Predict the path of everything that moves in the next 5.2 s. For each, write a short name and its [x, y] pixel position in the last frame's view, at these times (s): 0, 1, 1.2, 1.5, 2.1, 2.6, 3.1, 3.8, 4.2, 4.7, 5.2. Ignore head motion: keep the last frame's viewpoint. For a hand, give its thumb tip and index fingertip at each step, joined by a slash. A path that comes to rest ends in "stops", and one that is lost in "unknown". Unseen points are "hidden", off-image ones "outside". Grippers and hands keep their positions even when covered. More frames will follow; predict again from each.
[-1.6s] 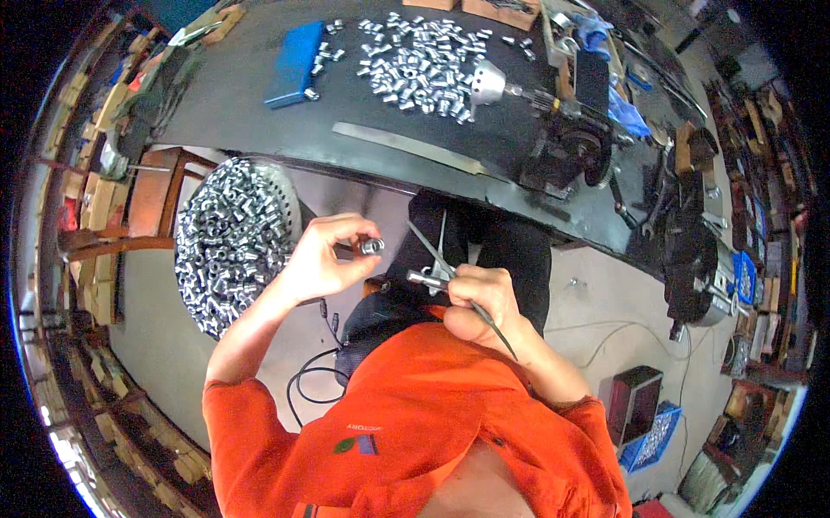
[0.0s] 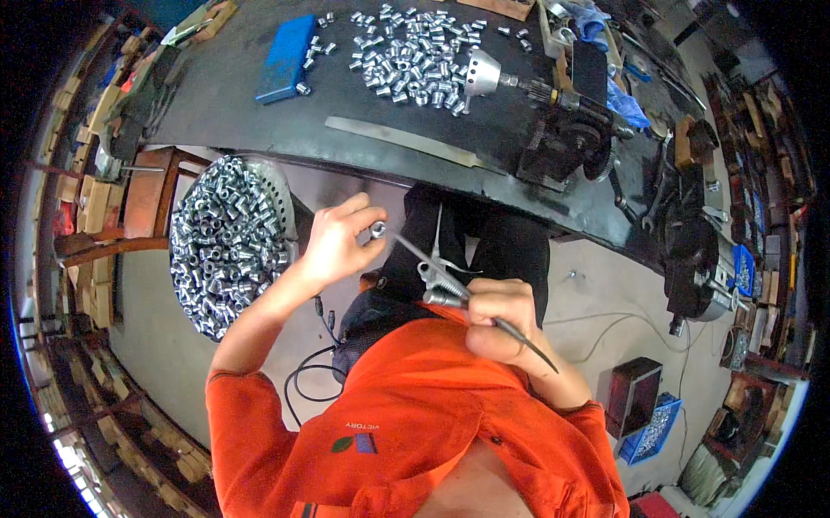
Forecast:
thin metal file: [475, 299] [462, 279] [476, 280] [489, 274] [489, 275] [480, 281] [468, 278] [458, 274] [477, 284] [452, 291] [490, 277]
metal plug gauge: [446, 299] [432, 284] [453, 277] [473, 272] [472, 266] [458, 276] [439, 274] [431, 269] [448, 287] [408, 281] [463, 274]
small metal fitting: [375, 232] [383, 191] [419, 99] [371, 82] hidden hidden hidden hidden hidden hidden hidden
small metal fitting: hidden hidden hidden hidden hidden [268, 168] [374, 229] [404, 255] [378, 231] [391, 238] [407, 88]
left hand: [376, 233]/[380, 218] [385, 197]/[388, 179] [420, 109]/[419, 93] [374, 91]/[368, 77] [267, 177]/[256, 175] [263, 157]/[273, 157] [360, 211]/[377, 219] [410, 264]/[413, 256] [379, 237]/[385, 220] [394, 245]/[398, 225] [418, 97]/[413, 82]
right hand: [468, 325]/[493, 316] [454, 310]/[474, 307] [472, 301]/[490, 306] [487, 294]/[504, 299] [484, 296]/[498, 298] [478, 299]/[497, 302] [456, 310]/[481, 302] [444, 300]/[460, 291] [464, 324]/[491, 311] [436, 315]/[456, 304] [481, 298]/[502, 304]

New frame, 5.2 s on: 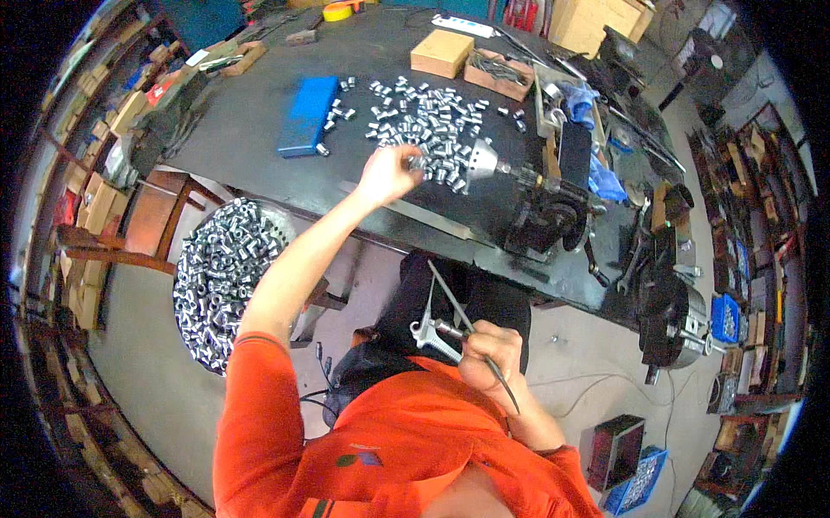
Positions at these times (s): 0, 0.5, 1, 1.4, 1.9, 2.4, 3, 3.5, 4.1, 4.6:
thin metal file: [476, 334] [469, 333] [469, 341] [466, 340] [459, 334] [454, 333] [468, 342] [441, 339] [475, 327] [464, 329]
metal plug gauge: [453, 332] [451, 331] [446, 332] [444, 333] [433, 328] [425, 321] [447, 344] [407, 323] [455, 321] [445, 325]
small metal fitting: hidden hidden hidden [288, 221] [399, 307] [401, 308] [381, 277] [399, 288] [408, 126] hidden
left hand: [424, 173]/[421, 158] [278, 197]/[284, 183] [274, 232]/[264, 231] [289, 222]/[286, 226] [392, 294]/[405, 305] [413, 318]/[417, 305] [385, 287]/[390, 270] [398, 295]/[404, 279] [414, 139]/[413, 123] [269, 244]/[274, 232]
right hand: [468, 352]/[485, 357] [467, 347]/[484, 353] [460, 360]/[477, 359] [456, 359]/[469, 359] [446, 358]/[462, 352] [441, 354]/[454, 349] [456, 373]/[482, 366] [426, 354]/[445, 347] [463, 344]/[478, 348] [460, 344]/[477, 348]

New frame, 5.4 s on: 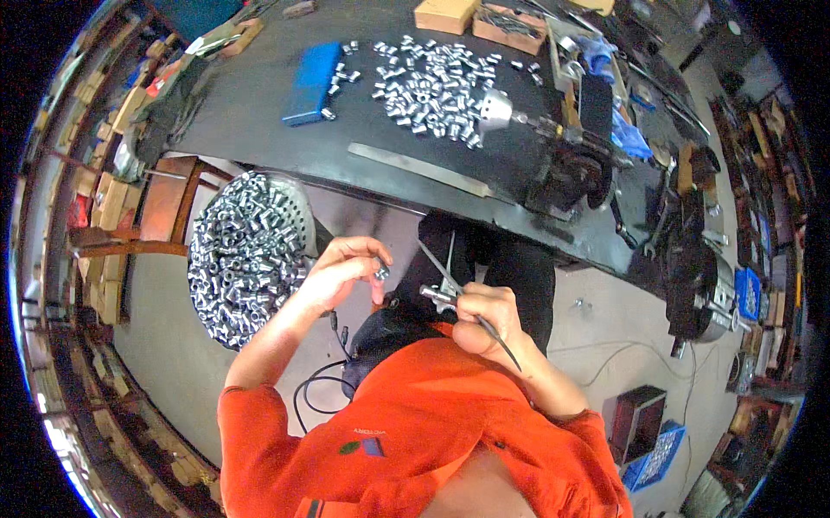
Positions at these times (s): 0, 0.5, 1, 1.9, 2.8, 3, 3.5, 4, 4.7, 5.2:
thin metal file: [469, 302] [465, 298] [475, 300] [455, 305] [487, 303] [487, 303] [490, 302] [477, 303] [464, 298] [478, 312]
metal plug gauge: [441, 295] [433, 289] [446, 289] [417, 290] [467, 300] [465, 300] [469, 300] [451, 301] [438, 290] [446, 311]
small metal fitting: [381, 272] [406, 279] [408, 268] [411, 253] hidden hidden hidden hidden hidden hidden
small metal fitting: hidden hidden hidden hidden hidden hidden [279, 195] [384, 266] [413, 276] [388, 250]
left hand: [375, 264]/[387, 263] [405, 267]/[414, 279] [411, 277]/[413, 263] [411, 260]/[415, 244] [267, 192]/[269, 178] [273, 202]/[270, 194] [279, 202]/[272, 194] [374, 248]/[391, 260] [420, 285]/[421, 276] [394, 257]/[396, 242]
right hand: [458, 326]/[477, 321] [451, 325]/[468, 317] [461, 325]/[476, 315] [441, 320]/[458, 313] [484, 321]/[503, 325] [482, 323]/[502, 325] [485, 317]/[503, 325] [462, 329]/[482, 325] [450, 322]/[463, 315] [465, 344]/[486, 334]

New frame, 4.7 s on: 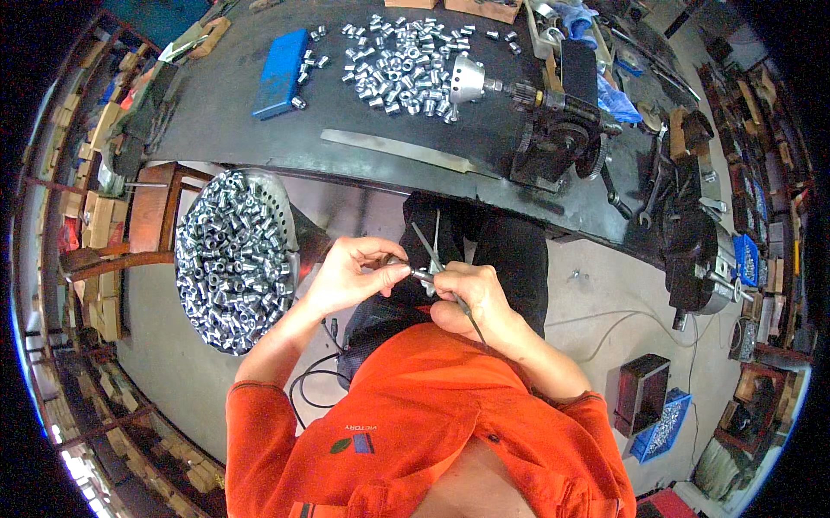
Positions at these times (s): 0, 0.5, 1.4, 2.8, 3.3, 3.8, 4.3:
thin metal file: [450, 281] [465, 296] [481, 280] [461, 284] [457, 284] [449, 276] [465, 298]
metal plug gauge: [423, 275] [432, 297] [454, 276] [436, 282] [423, 274] [421, 271] [433, 301]
small metal fitting: [396, 263] [368, 238] [409, 118] hidden hidden hidden hidden
small metal fitting: hidden hidden hidden [287, 199] [381, 254] [396, 260] [371, 238]
left hand: [403, 271]/[403, 262] [375, 244]/[375, 228] [412, 124]/[410, 106] [293, 194]/[290, 204] [370, 236]/[392, 243] [400, 265]/[405, 256] [377, 242]/[378, 227]
right hand: [438, 308]/[451, 299] [455, 330]/[475, 319] [466, 309]/[486, 307] [455, 312]/[476, 308] [447, 306]/[464, 300] [438, 304]/[452, 296] [457, 334]/[480, 322]

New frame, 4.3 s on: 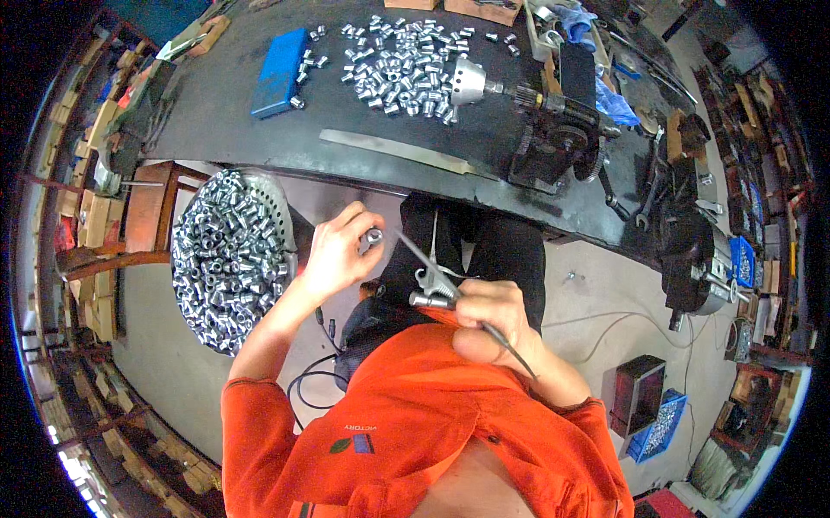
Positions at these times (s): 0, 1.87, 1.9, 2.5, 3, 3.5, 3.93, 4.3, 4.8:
thin metal file: [466, 299] [478, 278] [475, 281] [468, 298] [456, 288] [448, 281] [469, 290] [452, 302] [460, 288]
metal plug gauge: [433, 302] [458, 278] [453, 282] [436, 290] [422, 283] [419, 276] [441, 291] [420, 303] [422, 282]
small metal fitting: hidden hidden hidden [268, 200] [379, 264] [396, 267] [374, 240] stops
left hand: [377, 243]/[378, 228] [259, 208]/[253, 202] [264, 209]/[255, 206] [266, 208]/[263, 199] [377, 280]/[385, 254] [399, 274]/[402, 268] [379, 251]/[383, 231] [372, 248]/[376, 229] [379, 247]/[383, 229]
right hand: [457, 335]/[480, 323] [471, 297]/[491, 303] [470, 299]/[491, 305] [453, 319]/[473, 317] [446, 313]/[460, 307] [438, 307]/[449, 300] [461, 326]/[482, 316] [443, 338]/[468, 322] [443, 307]/[467, 304]

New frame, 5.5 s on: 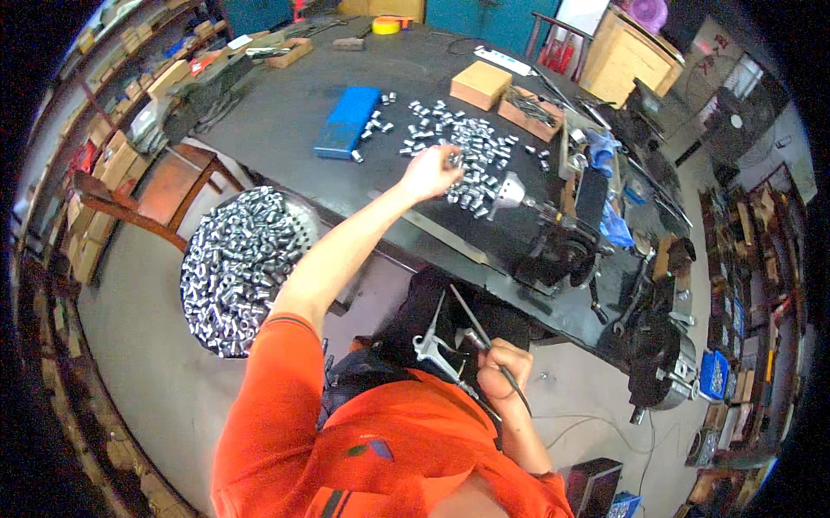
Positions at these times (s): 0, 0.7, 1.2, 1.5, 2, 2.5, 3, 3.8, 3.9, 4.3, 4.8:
thin metal file: [493, 348] [487, 352] [483, 354] [465, 353] [452, 346] [460, 350] [462, 347] [457, 353] [458, 352] [472, 371] [448, 356]
metal plug gauge: [477, 342] [471, 345] [464, 346] [439, 343] [428, 335] [437, 338] [439, 337] [435, 337] [436, 336] [445, 367] [422, 335]
small metal fitting: hidden hidden [307, 210] [394, 305] [409, 326] [418, 321] [424, 327] [420, 323] [420, 323] [403, 300] [421, 313]
left hand: [459, 177]/[459, 161] [290, 224]/[286, 217] [310, 220]/[307, 212] [385, 290]/[398, 299] [411, 317]/[412, 322] [419, 332]/[426, 319] [424, 316]/[428, 320] [423, 328]/[430, 324] [422, 330]/[430, 323] [404, 308]/[412, 294] [414, 319]/[425, 303]
right hand: [485, 361]/[496, 369] [479, 366]/[491, 369] [470, 368]/[486, 371] [447, 376]/[469, 371] [438, 368]/[451, 363] [444, 367]/[458, 363] [445, 371]/[458, 366] [441, 365]/[452, 362] [442, 367]/[454, 363] [457, 399]/[481, 393] [435, 365]/[452, 364]

